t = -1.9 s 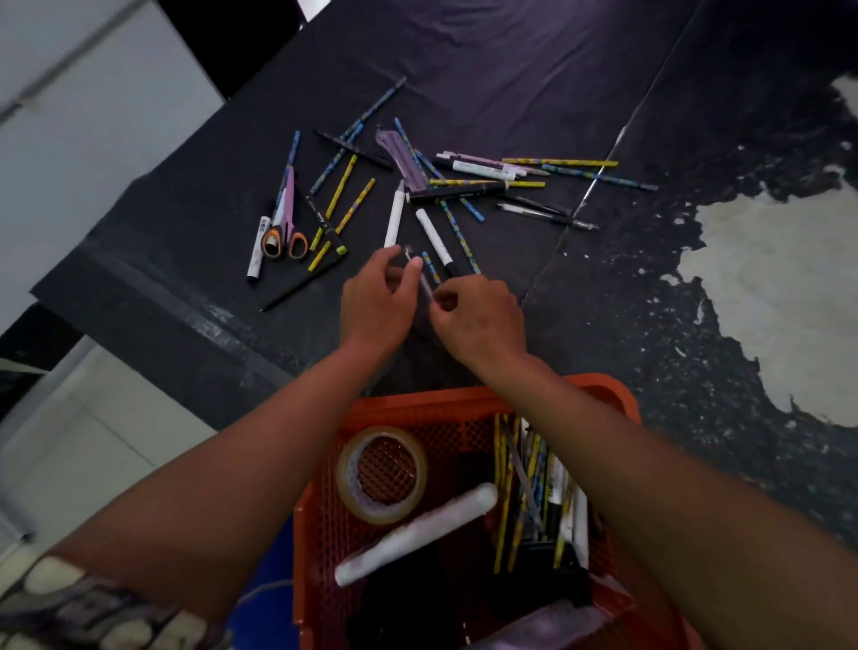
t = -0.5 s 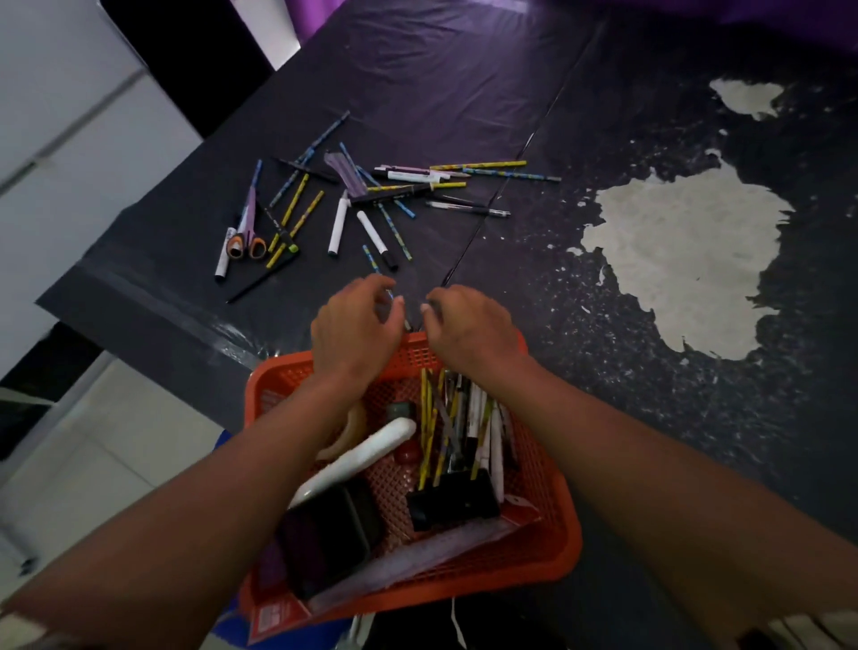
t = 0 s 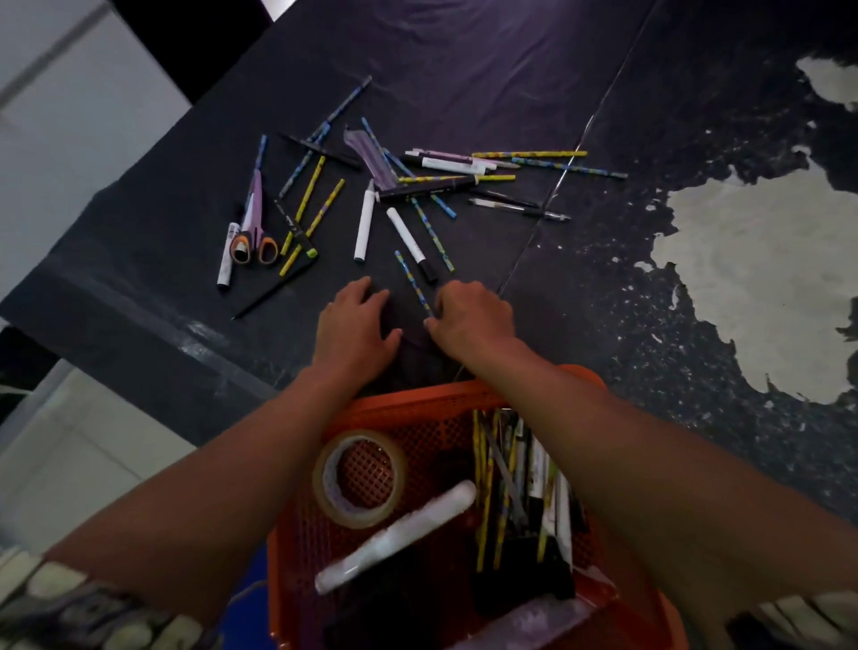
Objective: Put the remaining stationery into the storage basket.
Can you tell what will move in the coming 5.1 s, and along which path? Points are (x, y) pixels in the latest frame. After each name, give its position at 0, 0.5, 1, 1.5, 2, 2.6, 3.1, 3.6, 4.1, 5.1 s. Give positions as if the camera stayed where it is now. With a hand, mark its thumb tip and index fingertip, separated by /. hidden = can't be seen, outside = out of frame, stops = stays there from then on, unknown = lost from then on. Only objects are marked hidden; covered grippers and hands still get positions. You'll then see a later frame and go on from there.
blue patterned pencil: (414, 284) (415, 270) (433, 300) (481, 407) (483, 491) stops
white marker with black cap: (410, 243) (410, 243) (410, 243) (410, 243) (410, 243) (410, 243) (409, 238) (441, 275) (504, 393) (516, 467)
left hand: (399, 333)/(380, 290) (395, 277)/(389, 275) (435, 269)/(437, 263) (487, 356)/(462, 323) (512, 416)/(484, 437) (391, 295)/(379, 261) (380, 306)/(374, 277) (424, 240)/(411, 235) (514, 352)/(500, 326) (433, 316)/(424, 285)
right hand: (425, 317)/(439, 305) (423, 312)/(430, 306) (496, 353)/(486, 343) (536, 385)/(523, 361) (528, 381)/(518, 362) (434, 272)/(442, 264) (419, 258)/(427, 252) (454, 308)/(455, 299) (562, 394)/(562, 353) (488, 305)/(490, 285)

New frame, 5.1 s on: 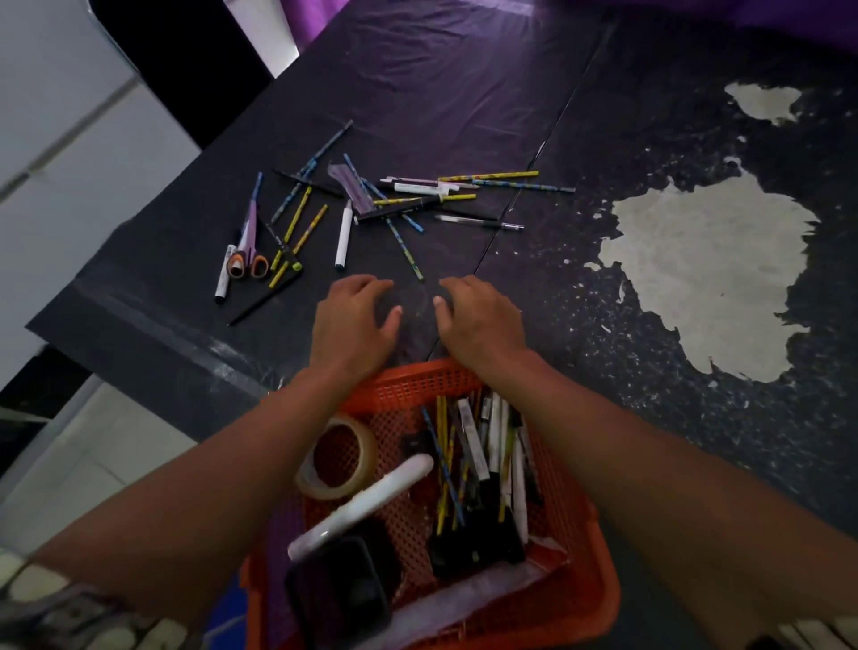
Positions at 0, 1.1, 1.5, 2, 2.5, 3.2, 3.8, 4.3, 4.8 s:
blue-green patterned pencil: (402, 245) (424, 277) (427, 313) (461, 401) (479, 460) stops
black marker with silver ends: (397, 208) (414, 240) (404, 262) (404, 262) (404, 262) (397, 256) (394, 263) (409, 303) (467, 436)
left hand: (394, 310)/(386, 285) (401, 269)/(384, 267) (432, 308)/(434, 314) (465, 393)/(460, 403) (455, 386)/(450, 400) (368, 323)/(340, 285) (361, 308)/(343, 284) (401, 256)/(396, 256) (470, 374)/(455, 382)
right hand: (439, 297)/(444, 282) (441, 298)/(447, 304) (452, 335)/(452, 349) (498, 371)/(502, 333) (484, 370)/(490, 333) (384, 257)/(407, 271) (373, 261)/(402, 271) (407, 323)/(428, 329) (506, 376)/(517, 335)

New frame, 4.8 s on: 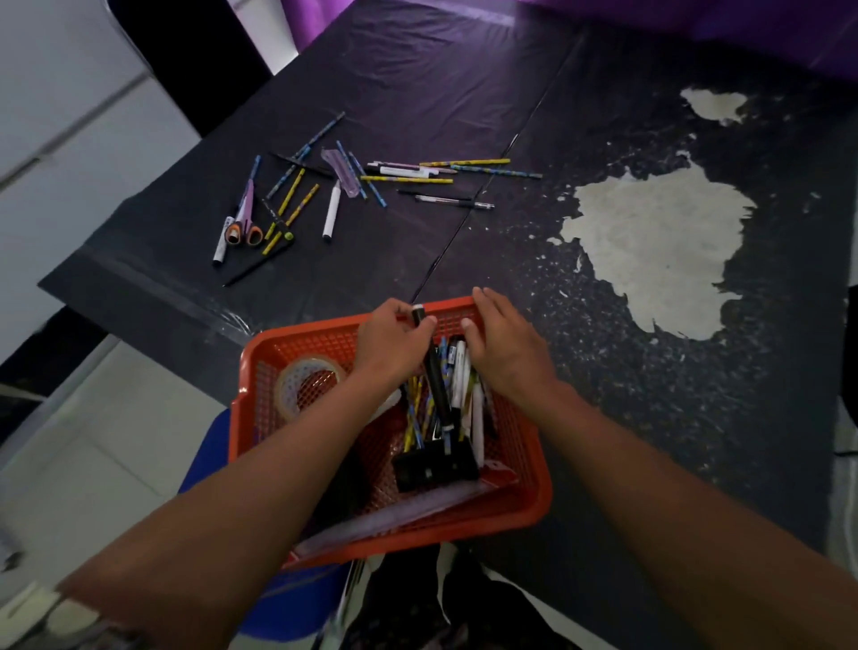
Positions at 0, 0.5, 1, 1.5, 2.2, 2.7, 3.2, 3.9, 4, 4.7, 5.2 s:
black marker with silver ends: (433, 374) (480, 398) stops
clear pen with black grip: (454, 202) (454, 202) (454, 202) (451, 200) (437, 220) (439, 319) hidden hidden hidden hidden hidden
thin black pen: (437, 196) (437, 196) (437, 196) (437, 196) (437, 196) (437, 196) (437, 196) (437, 196) (431, 198) (414, 214) (431, 307)
left hand: (434, 314)/(421, 320) (447, 305)/(429, 305) (440, 244)/(425, 220) (447, 259)/(421, 222) (436, 187)/(414, 194) (438, 276)/(429, 260) (439, 300)/(431, 299) (413, 248)/(400, 215) (411, 251)/(400, 220) (402, 188)/(392, 196) (424, 259)/(427, 266)
right hand: (466, 317)/(478, 286) (466, 310)/(477, 280) (469, 240)/(477, 223) (476, 211)/(480, 199) (462, 246)/(460, 244) (472, 309)/(470, 291) (463, 305)/(469, 283) (439, 219)/(446, 199) (440, 212)/(447, 192) (423, 227)/(424, 226) (470, 300)/(470, 287)

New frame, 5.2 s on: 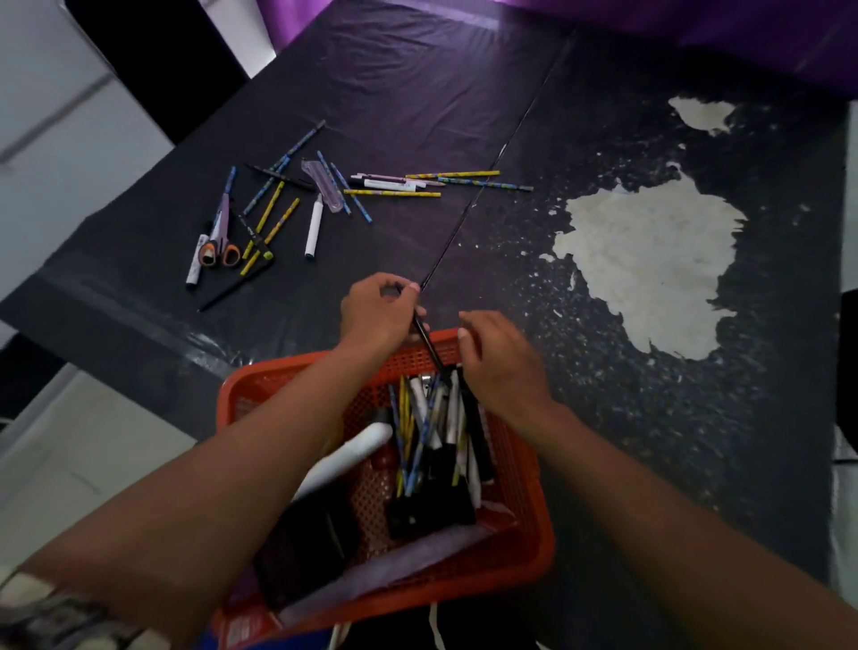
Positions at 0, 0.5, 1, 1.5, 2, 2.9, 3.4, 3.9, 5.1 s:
orange and black handled scissors: (220, 239) (220, 239) (220, 239) (220, 239) (218, 236) (334, 320) (456, 432) (481, 482) (481, 482)
left hand: (414, 286)/(417, 293) (413, 352)/(406, 360) (210, 305)/(198, 291) (193, 292)/(161, 266) (199, 291)/(172, 265) (315, 277)/(318, 287) (443, 386)/(444, 398) (366, 317)/(360, 320) (302, 301)/(294, 272)
right hand: (464, 329)/(462, 313) (438, 344)/(444, 314) (282, 298)/(288, 283) (188, 245)/(219, 251) (198, 262)/(224, 253) (345, 343)/(360, 299) (487, 379)/(500, 343) (440, 339)/(459, 299) (308, 245)/(322, 254)

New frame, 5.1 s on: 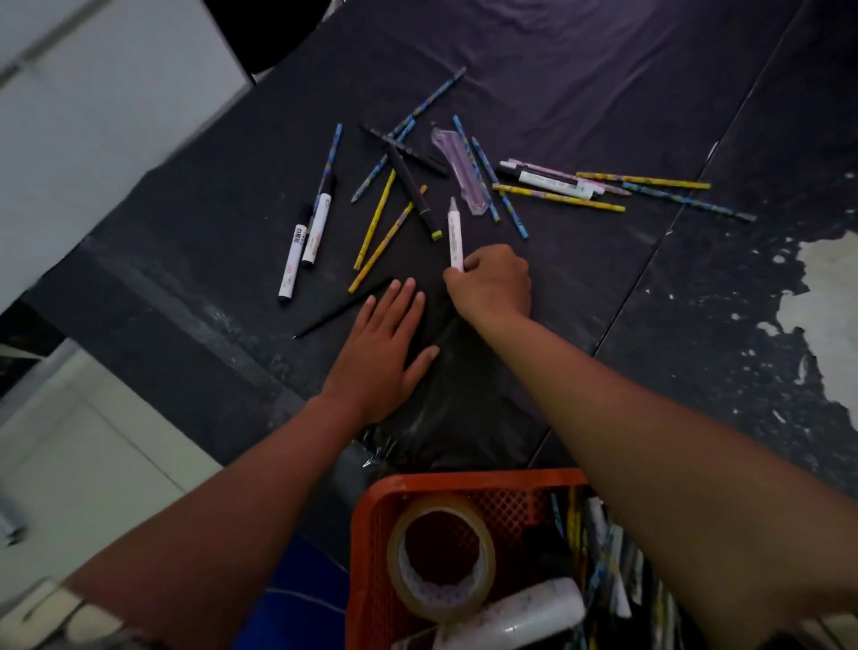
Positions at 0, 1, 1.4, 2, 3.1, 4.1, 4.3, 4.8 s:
white pen with grey tip: (454, 240) (631, 523) (639, 594) stops
thin black pen: (342, 308) (342, 308) (342, 308) (342, 308) (345, 337) (687, 574) hidden hidden
left hand: (432, 347)/(418, 297) (661, 496)/(638, 506) (658, 533)/(622, 518) (337, 394)/(316, 365) (318, 335)/(313, 332) (699, 542)/(659, 575) (689, 544)/(670, 566) (503, 410)/(483, 383)
right hand: (446, 268)/(458, 278) (718, 527)/(713, 464) (702, 526)/(713, 458) (427, 399)/(421, 358) (356, 348)/(353, 335) (746, 551)/(754, 478) (745, 553)/(754, 476) (609, 457)/(602, 404)

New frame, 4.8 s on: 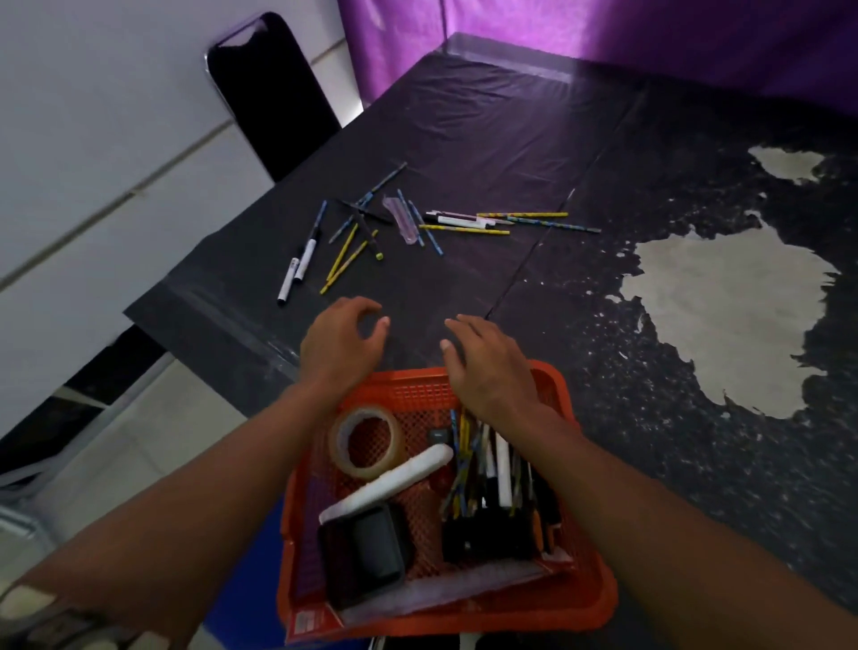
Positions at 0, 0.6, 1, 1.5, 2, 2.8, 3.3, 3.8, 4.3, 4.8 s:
black marker with green end: (369, 236) (369, 236) (367, 232) (382, 273) (440, 313) hidden hidden hidden hidden hidden
yellow patterned pencil: (349, 263) (349, 263) (349, 263) (349, 263) (349, 263) (349, 263) (349, 263) (349, 261) (362, 274) (383, 294)
left hand: (384, 319)/(377, 309) (367, 316)/(358, 290) (367, 315)/(358, 287) (370, 285)/(364, 282) (433, 288)/(436, 305) (478, 384)/(470, 397) (323, 311)/(314, 299) (325, 314)/(315, 296) (324, 314)/(315, 294) (367, 245)/(371, 256)
right hand: (447, 342)/(450, 319) (378, 258)/(388, 250) (368, 248)/(378, 245) (389, 289)/(394, 287) (473, 331)/(473, 323) (507, 391)/(515, 356) (374, 316)/(373, 302) (339, 261)/(353, 275) (346, 263)/(362, 269) (370, 285)/(377, 300)

